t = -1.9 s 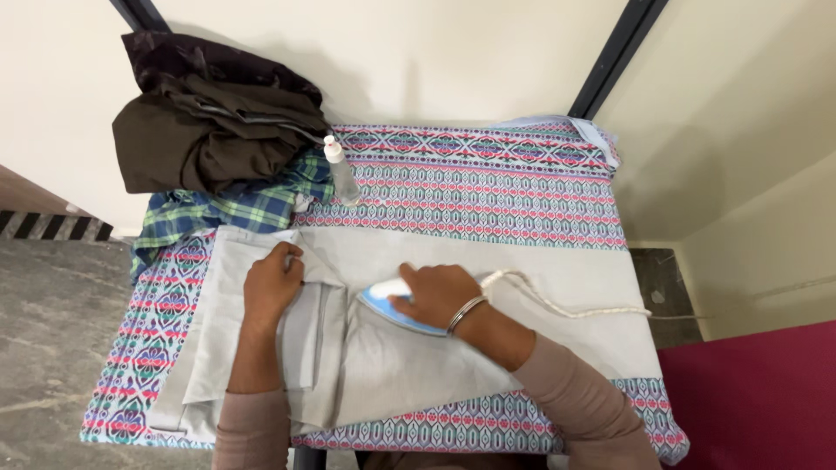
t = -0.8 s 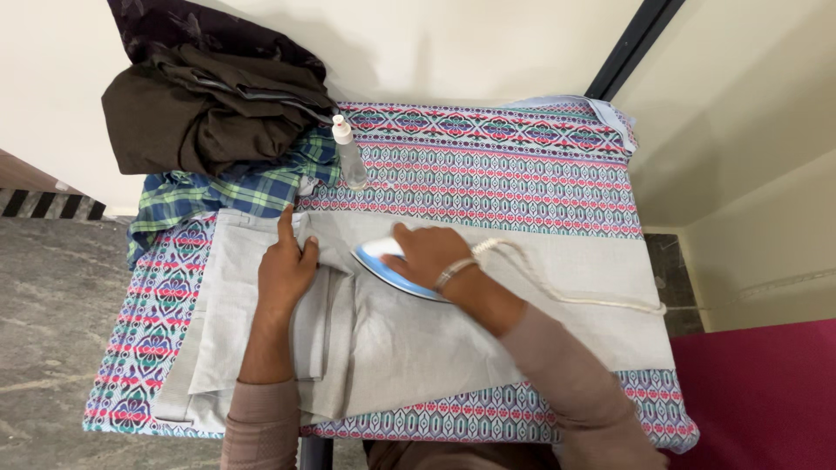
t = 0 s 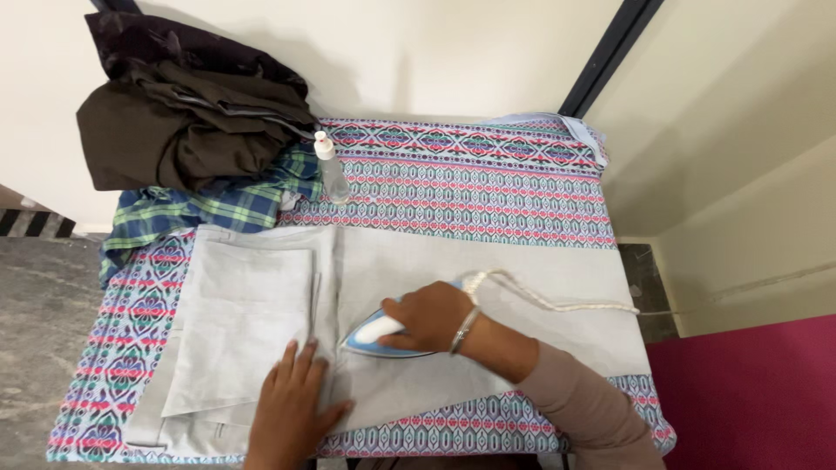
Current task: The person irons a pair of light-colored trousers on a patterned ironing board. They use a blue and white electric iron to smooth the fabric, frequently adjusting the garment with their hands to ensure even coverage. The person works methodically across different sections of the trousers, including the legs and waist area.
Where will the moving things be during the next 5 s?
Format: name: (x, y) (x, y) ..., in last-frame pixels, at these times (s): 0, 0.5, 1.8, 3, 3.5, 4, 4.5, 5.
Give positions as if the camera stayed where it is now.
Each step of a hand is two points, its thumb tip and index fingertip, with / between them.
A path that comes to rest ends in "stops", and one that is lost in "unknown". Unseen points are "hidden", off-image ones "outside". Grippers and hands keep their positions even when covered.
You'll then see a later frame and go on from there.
blue and white electric iron: (398, 328) (414, 328) (435, 381) (433, 355) (330, 394) (439, 336) (422, 331) (393, 301)
light grey trousers: (385, 329) (412, 337) (400, 347) (387, 324) stops
left hand: (344, 398)/(319, 357) (321, 392)/(315, 383) (285, 401)/(277, 404) (268, 369)/(261, 372) (268, 372)/(264, 374) (339, 329)/(329, 332) (347, 266)/(320, 262) (320, 250)/(312, 220)
right hand: (380, 343)/(397, 315) (401, 338)/(417, 313) (423, 401)/(437, 368) (419, 370)/(435, 340) (300, 428)/(321, 395) (422, 334)/(453, 317) (405, 335)/(433, 314) (371, 291)/(403, 281)

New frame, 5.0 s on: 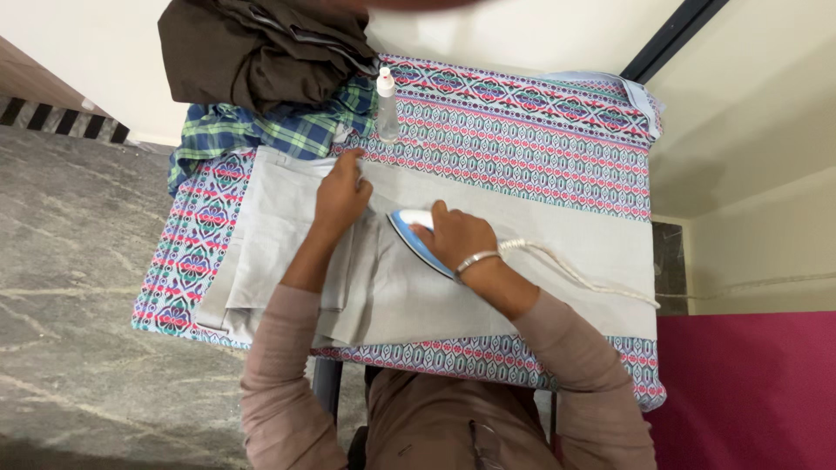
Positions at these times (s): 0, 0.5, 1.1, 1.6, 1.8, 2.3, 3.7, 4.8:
blue and white electric iron: (430, 238) (381, 191) (432, 228) (366, 186) (344, 164) (346, 168) (417, 206) (381, 189)
left hand: (364, 180)/(361, 149) (352, 187)/(345, 182) (340, 202)/(328, 198) (333, 236)/(324, 238) (329, 229)/(327, 231) (330, 230)/(326, 233) (360, 205)/(343, 210) (345, 196)/(334, 214)
right hand: (412, 225)/(441, 220) (363, 171)/(389, 166) (414, 219)/(439, 205) (351, 171)/(370, 161) (327, 162)/(343, 144) (326, 154)/(342, 137) (399, 192)/(418, 178) (364, 175)/(383, 160)

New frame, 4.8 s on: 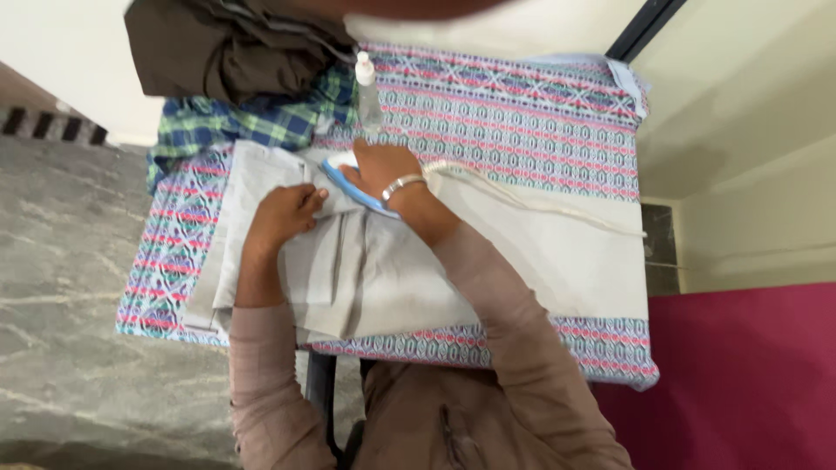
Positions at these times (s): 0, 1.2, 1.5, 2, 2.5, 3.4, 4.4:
blue and white electric iron: (363, 183) (357, 182) (377, 195) (429, 236) (405, 258) (327, 310) (388, 299)
left hand: (327, 192)/(317, 210) (321, 196)/(315, 191) (329, 198)/(314, 194) (354, 279)/(348, 248) (323, 316)/(322, 299) (309, 256)/(309, 258) (311, 257)/(312, 256)
right hand: (345, 168)/(364, 153) (337, 167)/(360, 157) (354, 181)/(375, 168) (415, 240)/(431, 220) (388, 269)/(404, 247) (302, 344)/(324, 317) (372, 320)/(387, 293)

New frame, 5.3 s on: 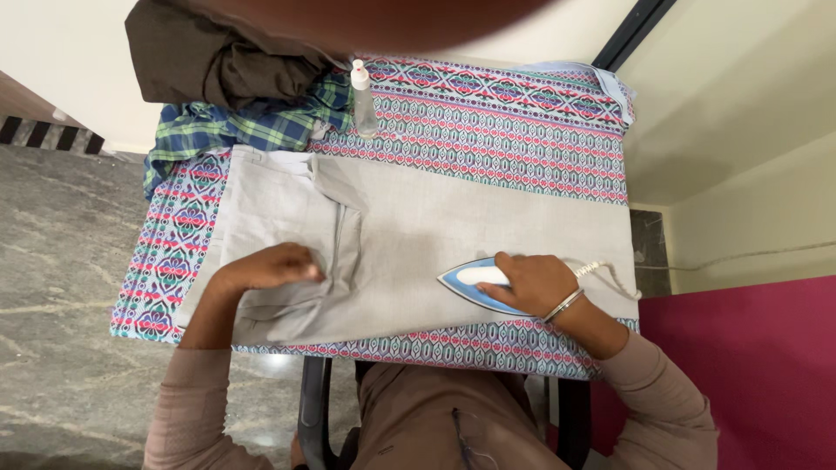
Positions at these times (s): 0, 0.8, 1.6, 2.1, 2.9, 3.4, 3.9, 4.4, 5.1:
blue and white electric iron: (491, 281) (428, 268) (418, 254) (414, 245) (429, 219) (414, 297) (460, 295) (511, 289) (549, 282)
left hand: (320, 276)/(306, 282) (375, 216)/(355, 220) (351, 214)/(353, 207) (345, 210)/(356, 195) (343, 209)/(346, 203) (350, 211)/(349, 204) stops
right hand: (478, 289)/(501, 271) (412, 276)/(433, 255) (399, 247)/(426, 237) (396, 235)/(423, 229) (415, 213)/(437, 198) (401, 320)/(411, 292) (449, 317)/(463, 292) (500, 299)/(522, 283) (539, 283)/(565, 271)

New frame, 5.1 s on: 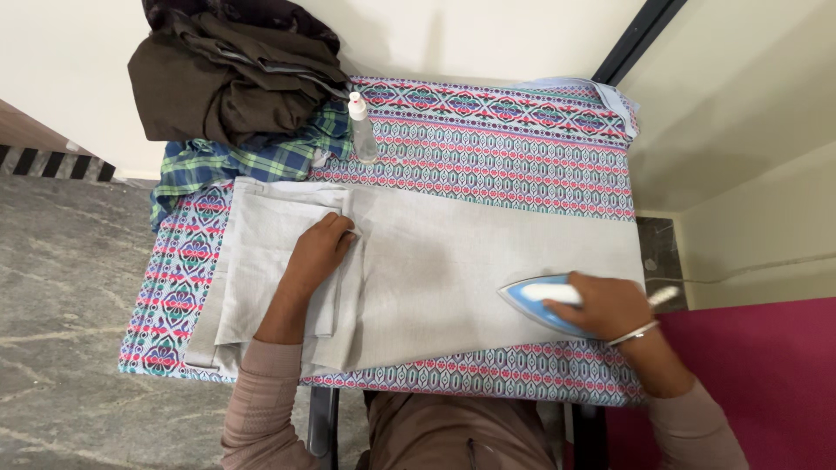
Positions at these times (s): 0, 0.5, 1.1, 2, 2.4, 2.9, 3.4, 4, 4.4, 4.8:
blue and white electric iron: (555, 302) (490, 283) (408, 253) (370, 215) (356, 206) (487, 268) (452, 276) (431, 310) (422, 246) (356, 205)
left hand: (353, 236)/(350, 229) (347, 236)/(348, 230) (341, 244)/(338, 241) (342, 246)/(340, 243) (346, 247)/(339, 244) (349, 242)/(339, 243) (351, 241)/(341, 241) (346, 241)/(344, 237) (335, 253)/(342, 243) (334, 253)/(341, 244)
right hand: (545, 304)/(571, 290) (477, 288)/(498, 269) (385, 242)/(413, 235) (345, 204)/(369, 193) (326, 188)/(350, 178) (473, 267)/(493, 249) (439, 283)/(454, 259) (415, 328)/(430, 302) (403, 238)/(428, 225) (328, 189)/(352, 180)

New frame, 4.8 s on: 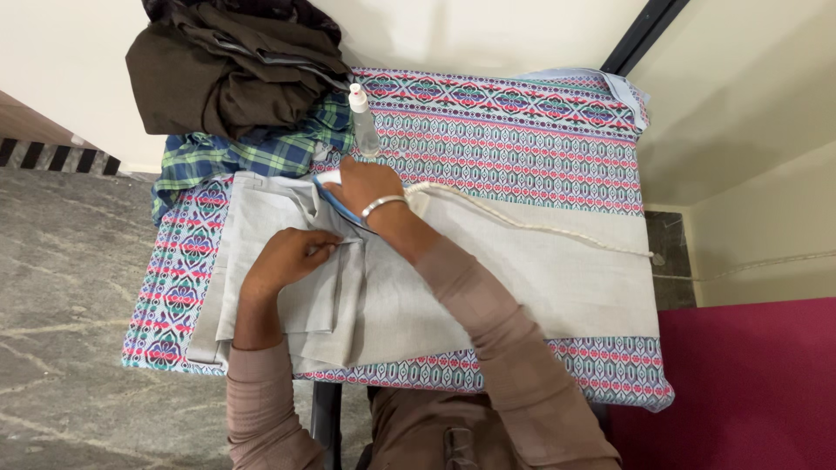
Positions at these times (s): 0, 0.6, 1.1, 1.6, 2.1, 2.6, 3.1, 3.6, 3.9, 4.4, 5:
blue and white electric iron: (353, 200) (423, 240) (465, 254) (352, 197) (400, 200) (554, 243) (449, 280) (380, 329) (432, 331) (376, 339) (472, 293)
right hand: (324, 184)/(349, 174) (405, 232)/(429, 218) (447, 245)/(474, 234) (320, 184)/(345, 173) (376, 185)/(399, 176) (539, 235)/(571, 225) (435, 295)/(445, 270) (353, 362)/(371, 334) (413, 362)/(433, 334) (346, 376)/(369, 346) (457, 297)/(488, 281)

